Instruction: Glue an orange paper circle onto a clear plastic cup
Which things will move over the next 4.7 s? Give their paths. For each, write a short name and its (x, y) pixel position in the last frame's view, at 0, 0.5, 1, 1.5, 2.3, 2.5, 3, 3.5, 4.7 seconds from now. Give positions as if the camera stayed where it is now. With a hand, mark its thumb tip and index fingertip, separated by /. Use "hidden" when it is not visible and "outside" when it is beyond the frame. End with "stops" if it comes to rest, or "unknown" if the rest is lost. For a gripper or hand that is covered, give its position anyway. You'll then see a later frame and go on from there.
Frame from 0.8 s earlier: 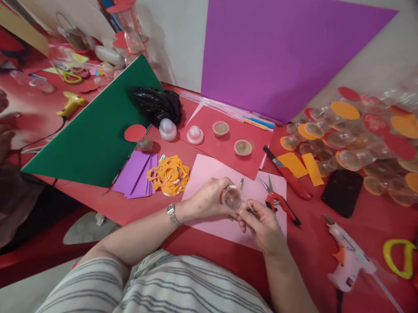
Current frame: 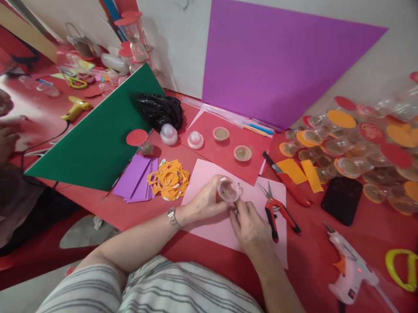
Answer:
wooden-handled craft tool with metal tip: (235, 207) (255, 219) (264, 238) (245, 238) (242, 231) (244, 227) (249, 223) (251, 229) (263, 237)
left hand: (232, 203)/(230, 185) (235, 202)/(228, 183) (238, 203)/(233, 187) (239, 202)/(231, 189) (236, 200)/(232, 190) (237, 201)/(233, 191) (237, 199)/(232, 192) (237, 200)/(232, 194) (237, 211)/(232, 184)
right hand: (232, 209)/(232, 200) (260, 217)/(253, 201) (252, 228)/(254, 229) (240, 227)/(236, 223) (239, 221)/(233, 217) (242, 219)/(237, 216) (244, 214)/(241, 210) (246, 218)/(244, 214) (253, 227)/(253, 221)

